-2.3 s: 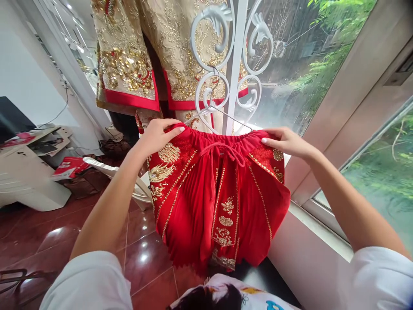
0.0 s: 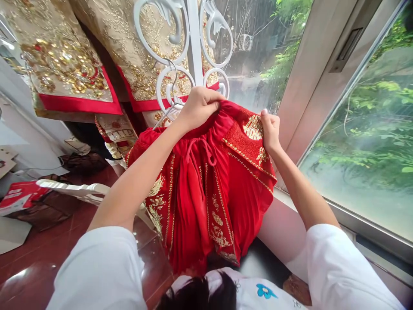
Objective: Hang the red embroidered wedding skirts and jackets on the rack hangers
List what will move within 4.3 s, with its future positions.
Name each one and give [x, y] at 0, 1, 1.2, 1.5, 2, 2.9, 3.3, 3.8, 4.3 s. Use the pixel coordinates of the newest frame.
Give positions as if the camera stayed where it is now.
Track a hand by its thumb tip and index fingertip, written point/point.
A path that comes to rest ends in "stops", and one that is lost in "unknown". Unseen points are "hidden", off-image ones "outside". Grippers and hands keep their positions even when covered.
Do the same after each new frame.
red pleated skirt with gold embroidery: [206, 179] [201, 186] [201, 185] [199, 186] [200, 183] [198, 183] [197, 185] [192, 186] [194, 188]
left hand: [219, 107]/[226, 110] [127, 150]/[129, 146] [130, 149]/[137, 156] [128, 145]/[132, 150] [144, 145]/[143, 150] [165, 148]/[166, 135] [189, 167]/[180, 160] [174, 158]/[176, 163] [165, 160]/[164, 169]

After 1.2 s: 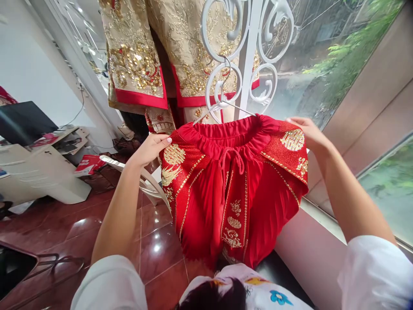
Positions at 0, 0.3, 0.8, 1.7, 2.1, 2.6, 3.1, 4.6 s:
left hand: [174, 140]/[177, 146] [173, 136]/[175, 141] [186, 137]/[183, 142] [205, 142]/[207, 130] [223, 164]/[215, 156] [215, 154]/[215, 159] [204, 154]/[201, 163] [198, 125]/[195, 127]
right hand: [287, 122]/[283, 132] [267, 126]/[264, 126] [264, 119]/[263, 123] [250, 149]/[241, 141] [234, 162]/[241, 164] [250, 139]/[256, 154] [255, 143]/[269, 153] [258, 120]/[262, 121]

